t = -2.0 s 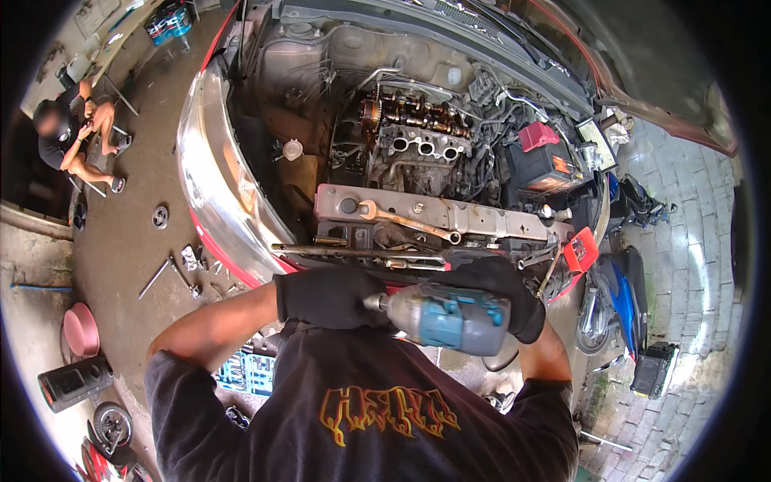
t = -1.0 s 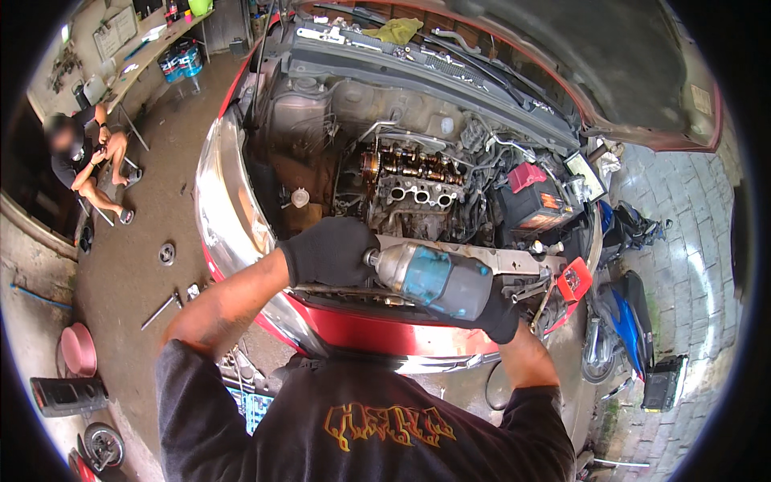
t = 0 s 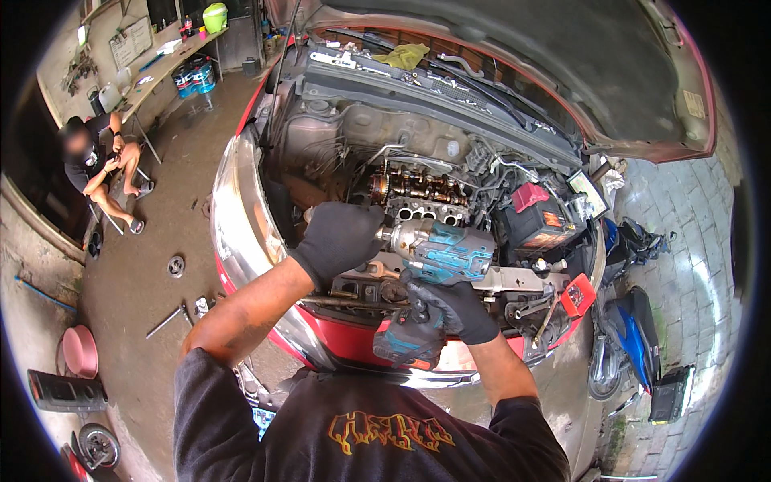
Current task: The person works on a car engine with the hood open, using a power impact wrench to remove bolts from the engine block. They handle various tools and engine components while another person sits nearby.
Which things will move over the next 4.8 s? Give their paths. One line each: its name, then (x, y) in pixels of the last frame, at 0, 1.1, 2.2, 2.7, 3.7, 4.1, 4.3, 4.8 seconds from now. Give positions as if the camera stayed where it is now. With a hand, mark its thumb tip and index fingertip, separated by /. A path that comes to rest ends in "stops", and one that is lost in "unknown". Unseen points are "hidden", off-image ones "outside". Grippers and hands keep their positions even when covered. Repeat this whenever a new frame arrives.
teal cordless impact wrench with socket: (441, 252) (437, 262) (432, 273) (428, 282) (440, 163) (432, 162) stops
left hand: (374, 242)/(369, 225) (377, 267)/(365, 257) (361, 263)/(358, 246) (383, 274)/(377, 253) (424, 187)/(428, 182) (417, 176)/(416, 175) (435, 126)/(436, 132) (443, 130)/(443, 138)
right hand: (413, 290)/(406, 274) (417, 300)/(409, 273) (405, 315)/(401, 284) (407, 316)/(401, 290) (435, 173)/(431, 161) (432, 179)/(428, 169) (431, 178)/(428, 169) (426, 169)/(428, 170)

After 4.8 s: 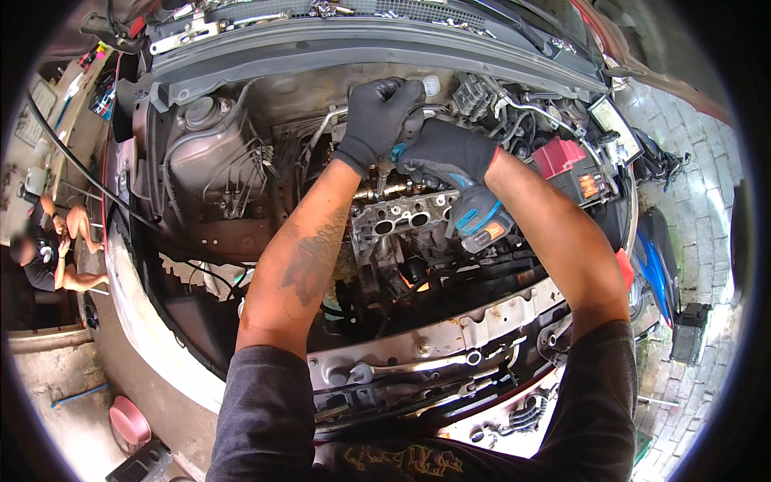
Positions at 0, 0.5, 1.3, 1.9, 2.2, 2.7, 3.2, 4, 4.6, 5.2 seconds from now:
teal cordless impact wrench with socket: (410, 139) (409, 138) (405, 131) (405, 124) (402, 123) (392, 120) (402, 122) (396, 116) (379, 113) (403, 108)
left hand: (419, 89)/(420, 101) (413, 83)/(413, 97) (383, 119)/(391, 105) (372, 120)/(396, 125) (364, 114)/(388, 121) (359, 117)/(386, 111) (405, 78)/(404, 92) (396, 65)/(399, 76) (344, 79)/(372, 77) (376, 115)/(388, 104)
right hand: (401, 161)/(405, 153) (403, 171)/(407, 156) (411, 169)/(405, 155) (403, 162)/(398, 155) (402, 157)/(397, 146) (387, 154)/(387, 146) (399, 155)/(402, 140) (394, 153)/(402, 144) (388, 151)/(395, 147) (404, 140)/(404, 137)

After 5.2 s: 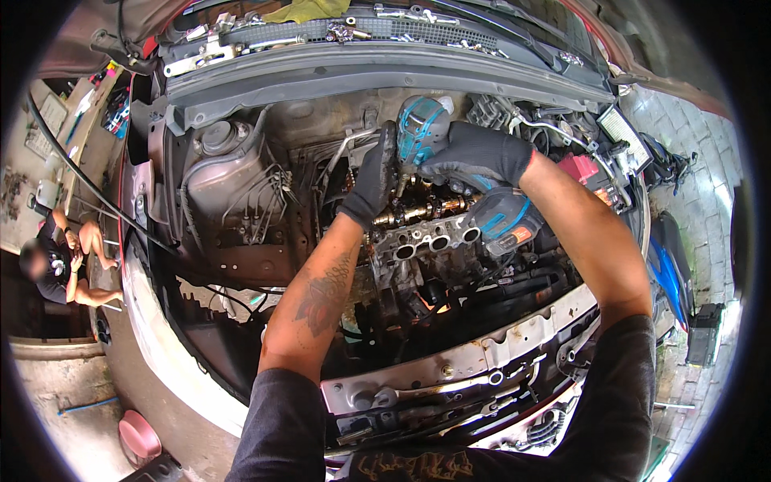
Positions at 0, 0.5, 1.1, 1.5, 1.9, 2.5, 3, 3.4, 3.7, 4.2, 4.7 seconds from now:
teal cordless impact wrench with socket: (422, 133) (462, 153) (483, 157) (470, 155) (469, 153) (469, 150) (465, 142) (461, 143) (456, 146) (456, 137) (456, 134)
left hand: (395, 140)/(406, 129) (431, 145)/(453, 147) (485, 119)/(479, 119) (475, 116)/(473, 123) (467, 104)/(466, 119) (465, 102)/(470, 113) (445, 106)/(464, 119) (444, 110)/(458, 124) (453, 107)/(458, 115) (445, 93)/(448, 110) (443, 87)/(450, 106)
right hand: (425, 166)/(423, 162) (465, 183)/(465, 173) (450, 189)/(441, 173) (462, 190)/(454, 173) (465, 189)/(466, 180) (463, 185)/(460, 178) (460, 177)/(456, 167) (456, 174)/(453, 174) (463, 179)/(456, 168) (456, 175)/(456, 164) (455, 175)/(460, 168)

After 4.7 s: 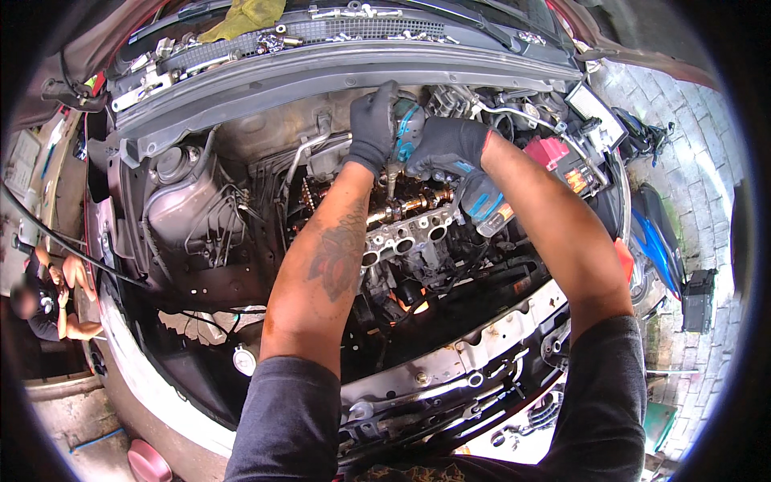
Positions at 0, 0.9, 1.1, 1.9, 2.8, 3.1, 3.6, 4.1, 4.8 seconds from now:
teal cordless impact wrench with socket: (408, 131) (400, 131) (408, 135) (467, 144) (475, 143) (464, 148) (474, 148) stops
left hand: (389, 83)/(400, 101) (385, 92)/(393, 106) (371, 129)/(378, 120) (441, 133)/(439, 126) (478, 121)/(465, 114) (460, 114)/(460, 111) (474, 111)/(473, 110) (472, 108)/(471, 108) (478, 110)/(474, 116)
right hand: (410, 174)/(416, 165) (407, 170)/(414, 161) (415, 170)/(416, 163) (468, 181)/(456, 155) (470, 180)/(467, 168) (453, 181)/(449, 172) (476, 184)/(459, 178) (468, 183)/(462, 179) (470, 178)/(463, 172)

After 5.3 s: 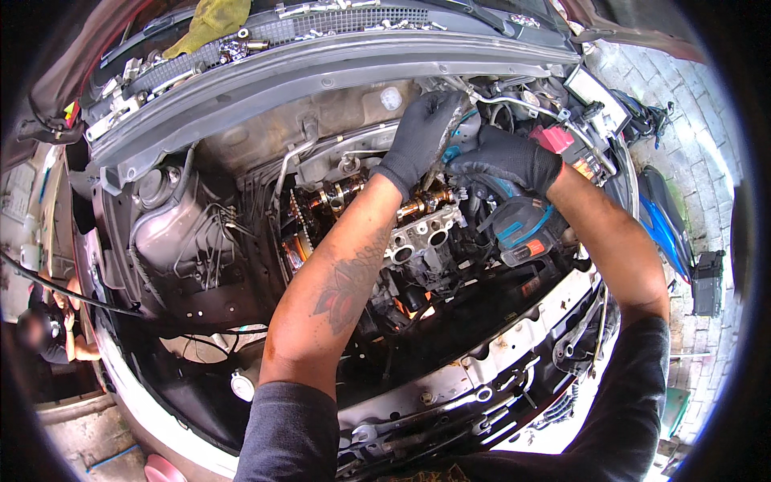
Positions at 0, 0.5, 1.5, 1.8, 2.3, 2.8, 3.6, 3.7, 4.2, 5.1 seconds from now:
teal cordless impact wrench with socket: (464, 137) (447, 131) (454, 122) (451, 121) (452, 119) (470, 115) (346, 142) (344, 142) (348, 125) (349, 122)
left hand: (461, 100)/(458, 101) (435, 89)/(434, 94) (439, 82)/(440, 91) (437, 85)/(439, 93) (431, 109)/(434, 104) (399, 130)/(400, 129) (322, 130)/(333, 116) (319, 133)/(331, 119) (339, 99)/(343, 93) (321, 94)/(331, 97)
right hand: (458, 177)/(442, 165) (454, 160)/(458, 150) (451, 159)/(452, 151) (454, 163)/(456, 154) (461, 154)/(454, 141) (470, 163)/(455, 137) (347, 180)/(346, 165) (350, 181)/(351, 165) (339, 171)/(339, 167) (358, 159)/(351, 149)

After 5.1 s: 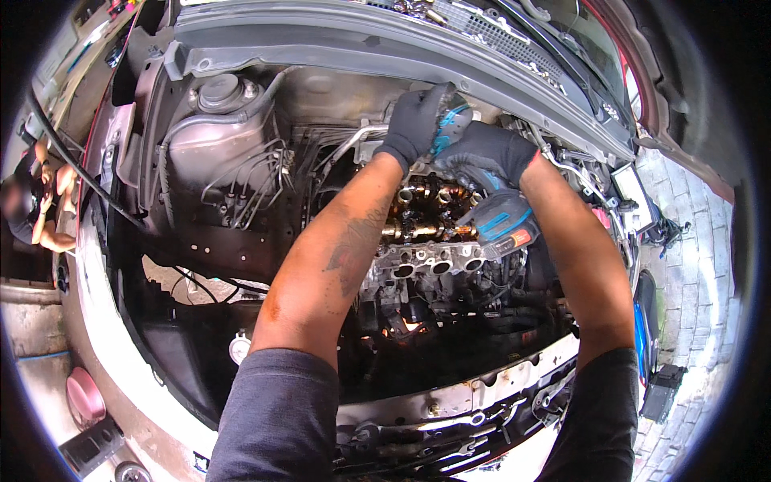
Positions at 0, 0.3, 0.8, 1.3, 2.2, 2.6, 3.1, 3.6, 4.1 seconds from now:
left hand: (448, 92)/(445, 97) (456, 94)/(452, 104) (457, 97)/(454, 105) (461, 100)/(464, 110) (433, 106)/(441, 94) (431, 113)/(439, 101) (423, 117)/(429, 103) (458, 104)/(442, 104) (432, 97)/(436, 96)
right hand: (444, 165)/(435, 152) (447, 167)/(442, 160) (447, 169)/(445, 167) (449, 160)/(451, 162) (455, 155)/(450, 142) (440, 154)/(439, 148) (434, 157)/(430, 148) (443, 157)/(438, 134) (422, 165)/(421, 161)

